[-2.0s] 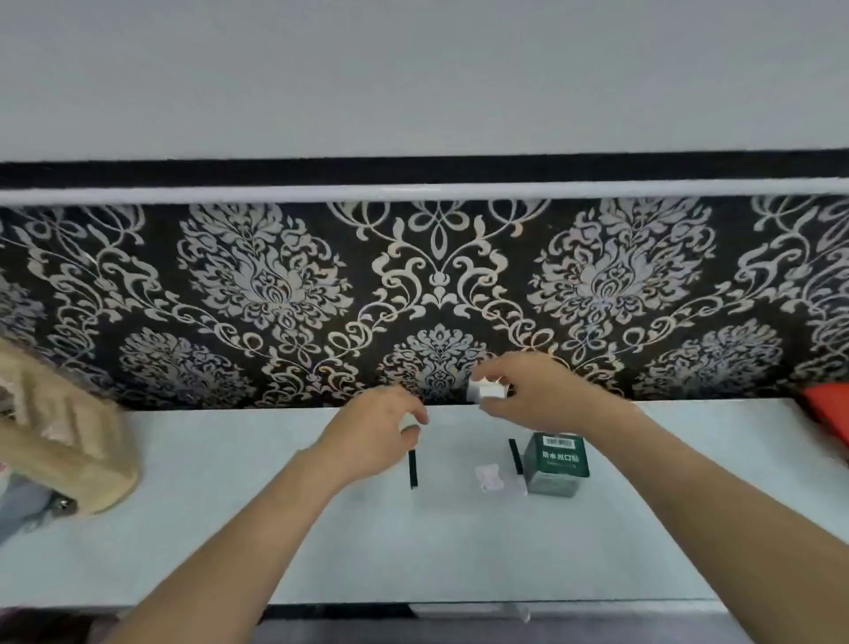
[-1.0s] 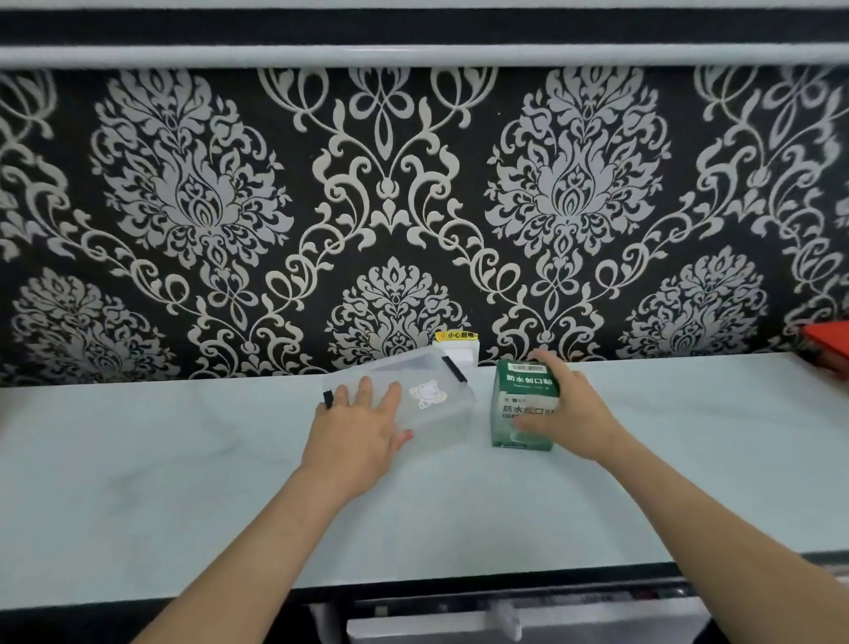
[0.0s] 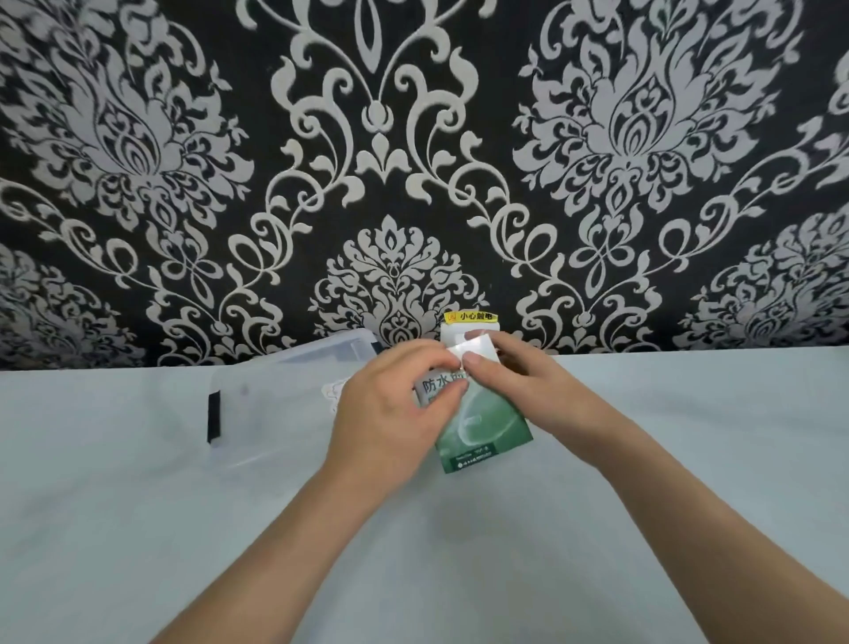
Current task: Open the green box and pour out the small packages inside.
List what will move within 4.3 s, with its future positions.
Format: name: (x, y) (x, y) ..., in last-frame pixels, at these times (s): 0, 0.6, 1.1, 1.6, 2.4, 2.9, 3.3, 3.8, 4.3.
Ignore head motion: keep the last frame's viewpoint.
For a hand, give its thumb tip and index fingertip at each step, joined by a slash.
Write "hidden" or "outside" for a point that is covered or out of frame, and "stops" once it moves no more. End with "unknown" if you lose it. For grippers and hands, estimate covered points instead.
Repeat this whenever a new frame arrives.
green cardboard bandage box: (475, 414) (467, 433) (493, 442) (499, 446) (319, 568) (221, 567) (201, 548) (141, 520) (125, 493)
pile of small bandage packets: hidden hidden hidden hidden hidden hidden hidden (135, 489) (105, 458)
left hand: (463, 379)/(462, 360) (442, 375)/(440, 383) (483, 412)/(482, 421) (493, 468)/(502, 449) (309, 566)/(303, 568) (195, 579)/(178, 546) (147, 547)/(153, 490) (80, 429)/(24, 434) (35, 449)/(59, 402)
right hand: (459, 355)/(449, 346) (457, 393)/(454, 364) (506, 461)/(488, 397) (494, 476)/(489, 407) (309, 599)/(327, 469) (212, 594)/(220, 459) (162, 564)/(160, 446) (124, 532)/(124, 411) (131, 427)/(120, 374)

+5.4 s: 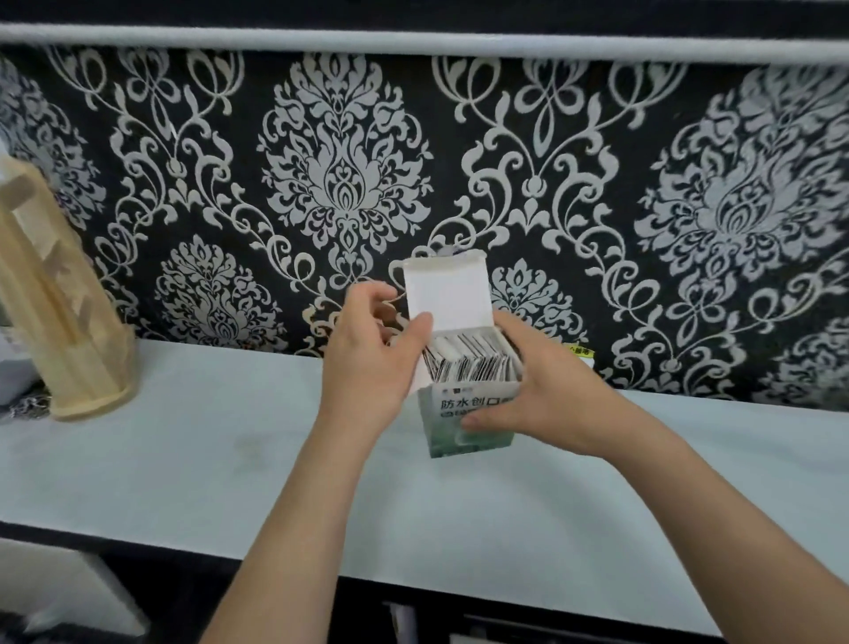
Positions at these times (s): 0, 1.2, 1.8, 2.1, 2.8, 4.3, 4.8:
green cardboard bandage box: (467, 396) (626, 384) (604, 378) (605, 379) (624, 394) (587, 386) (593, 403)
pile of small bandage packets: (470, 359) (631, 369) (611, 376) (612, 379) (633, 375) (580, 385) (574, 434)
left hand: (421, 312)/(402, 304) (536, 408)/(537, 421) (597, 386)/(584, 389) (574, 380)/(576, 385) (563, 391)/(555, 388) (558, 385)/(558, 385) (581, 422)/(565, 391)
right hand: (458, 423)/(454, 332) (636, 403)/(638, 347) (604, 409)/(618, 350) (603, 414)/(617, 351) (618, 413)/(644, 357) (583, 418)/(603, 359) (598, 439)/(611, 382)

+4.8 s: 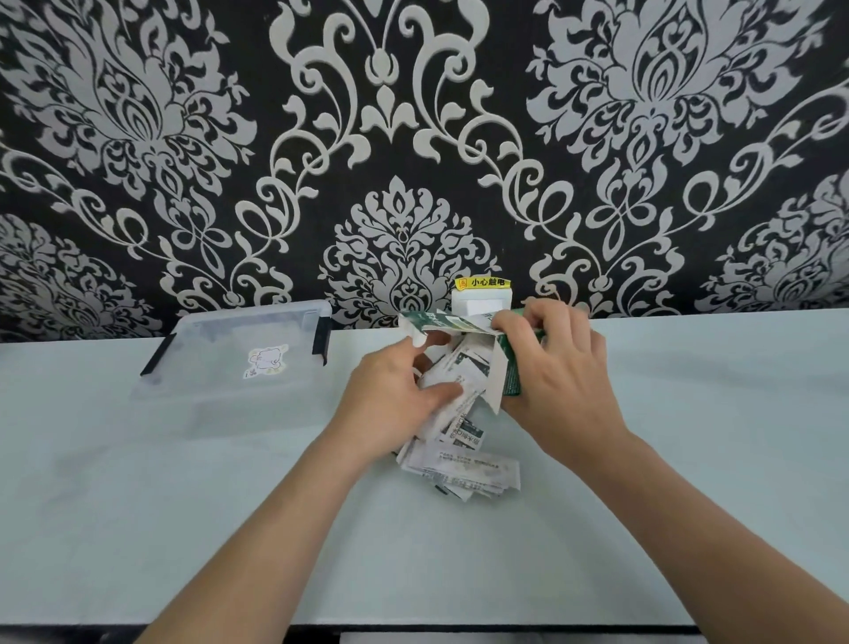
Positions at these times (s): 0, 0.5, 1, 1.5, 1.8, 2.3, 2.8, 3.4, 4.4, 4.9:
green cardboard bandage box: (488, 352) (512, 341) (576, 314) (511, 302) (502, 317) (483, 326) (508, 335) (498, 335) (562, 353) (617, 312)
pile of small bandage packets: (455, 398) (471, 411) (475, 436) (466, 438) stops
left hand: (466, 381)/(451, 343) (472, 411)/(468, 343) (471, 409)/(493, 374) (499, 440)/(502, 385) (466, 342)/(480, 324) (450, 320)/(449, 312) (397, 362)/(417, 353) (455, 339)/(461, 335) (531, 406)/(527, 353) (567, 392)/(551, 383)
right hand: (499, 392)/(505, 324) (516, 369)/(533, 311) (567, 345)/(606, 289) (511, 341)/(545, 276) (497, 355)/(507, 282) (496, 359)/(488, 283) (536, 354)/(524, 287) (540, 356)/(503, 297) (604, 357)/(599, 331) (687, 290)/(689, 282)

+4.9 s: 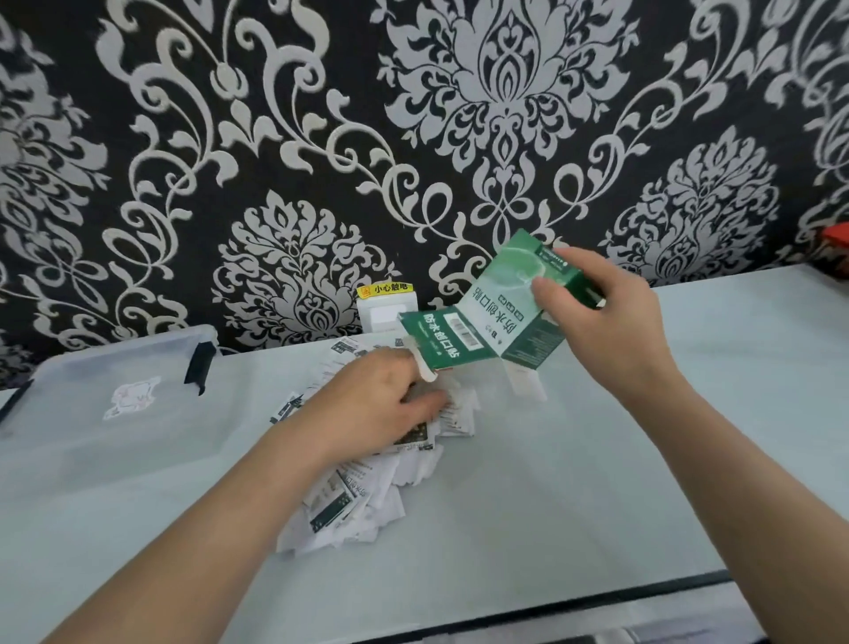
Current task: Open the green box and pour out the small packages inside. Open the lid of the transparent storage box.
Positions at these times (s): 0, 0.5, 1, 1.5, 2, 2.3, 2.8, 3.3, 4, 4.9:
green cardboard bandage box: (520, 303) (548, 323) (557, 324) (592, 315) stops
transparent storage box with black latches: (106, 412) (106, 412) (106, 412) (106, 412) (131, 418) (144, 420) (136, 420) (103, 412) (121, 406) (135, 398)
transparent lid with sticker: (101, 390) (101, 390) (101, 390) (101, 390) (126, 399) (147, 397) (144, 393) (102, 384) outside outside
pile of small bandage packets: (369, 451) (369, 451) (369, 451) (369, 451) (369, 451) (369, 451) (369, 451) (369, 451) (369, 451) (343, 444)
left hand: (449, 388)/(440, 381) (520, 309)/(518, 258) (517, 294)/(517, 242) (245, 382)/(237, 332) (172, 391)/(161, 353) (2, 424)/(27, 391) outside/(37, 411) outside outside/(13, 477) (359, 538)/(354, 403)
right hand: (538, 276)/(538, 269) (596, 295)/(575, 326) (581, 250)/(591, 225) (370, 400)/(374, 375) (190, 348)/(225, 357) (204, 347)/(213, 379) (232, 352)/(228, 363) (200, 348)/(195, 366) (178, 409)/(193, 395) (360, 411)/(348, 377)

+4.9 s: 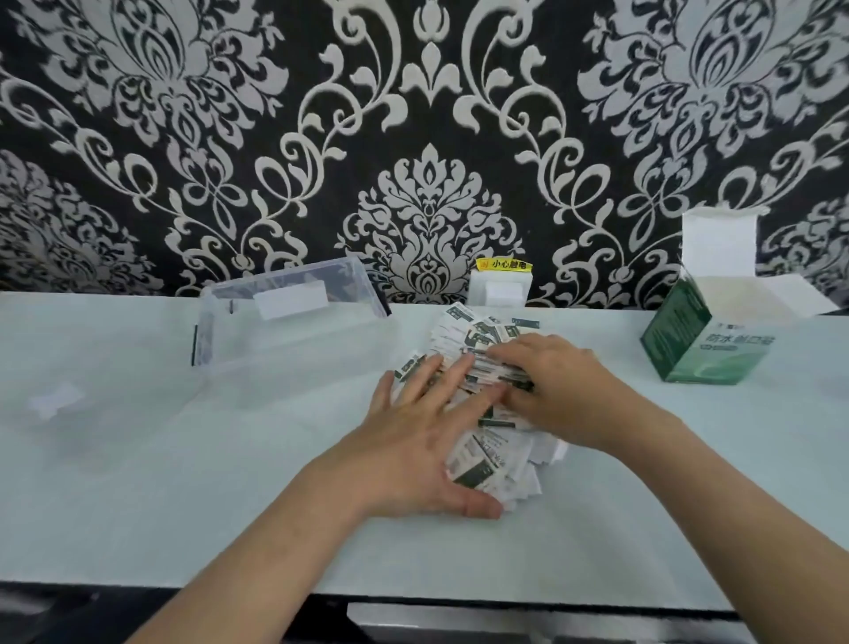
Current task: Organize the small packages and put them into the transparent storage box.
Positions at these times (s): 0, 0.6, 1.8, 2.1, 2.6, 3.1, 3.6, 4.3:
pile of small bandage packets: (478, 412) (477, 409) (470, 421) (475, 422) (454, 418) stops
small stack of bandage packets: hidden hidden hidden (504, 361) (502, 324) (499, 361) (503, 351) (518, 380)
left hand: (500, 505)/(499, 375) (448, 444)/(437, 379) (491, 393)/(487, 367) (471, 386)/(483, 332) (507, 368)/(490, 307) (465, 328)/(480, 326) (438, 244)/(455, 236) (538, 413)/(524, 264)
right hand: (494, 383)/(479, 347) (474, 368)/(492, 330) (455, 350)/(443, 348) (491, 370)/(472, 338) (517, 338)/(505, 327) (509, 364)/(496, 362) (502, 354)/(474, 361) (476, 347)/(459, 345)

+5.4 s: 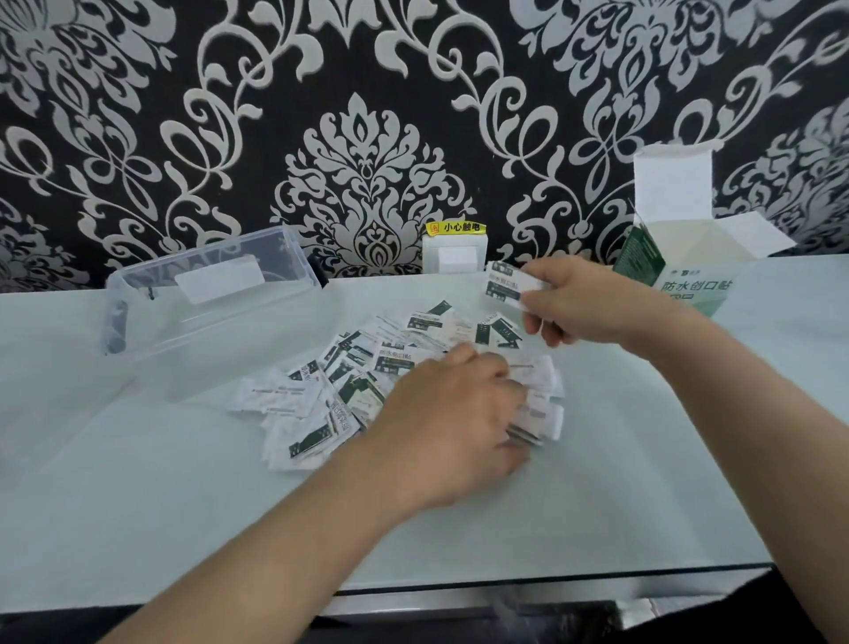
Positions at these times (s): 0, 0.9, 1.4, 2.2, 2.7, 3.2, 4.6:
small stack of bandage packets: (515, 287) (502, 327) (542, 326) (533, 302) (511, 293) (510, 287) (516, 322)
left hand: (535, 430)/(527, 388) (525, 428)/(530, 434) (585, 390)/(590, 379) (465, 275)/(479, 259) (476, 266)/(486, 255) (504, 244)/(536, 230) (551, 411)/(576, 225)
right hand: (528, 299)/(513, 310) (513, 333)/(504, 346) (546, 340)/(532, 347) (554, 323)/(540, 308) (502, 284)/(482, 284) (500, 289)/(471, 283) (488, 330)/(456, 320)

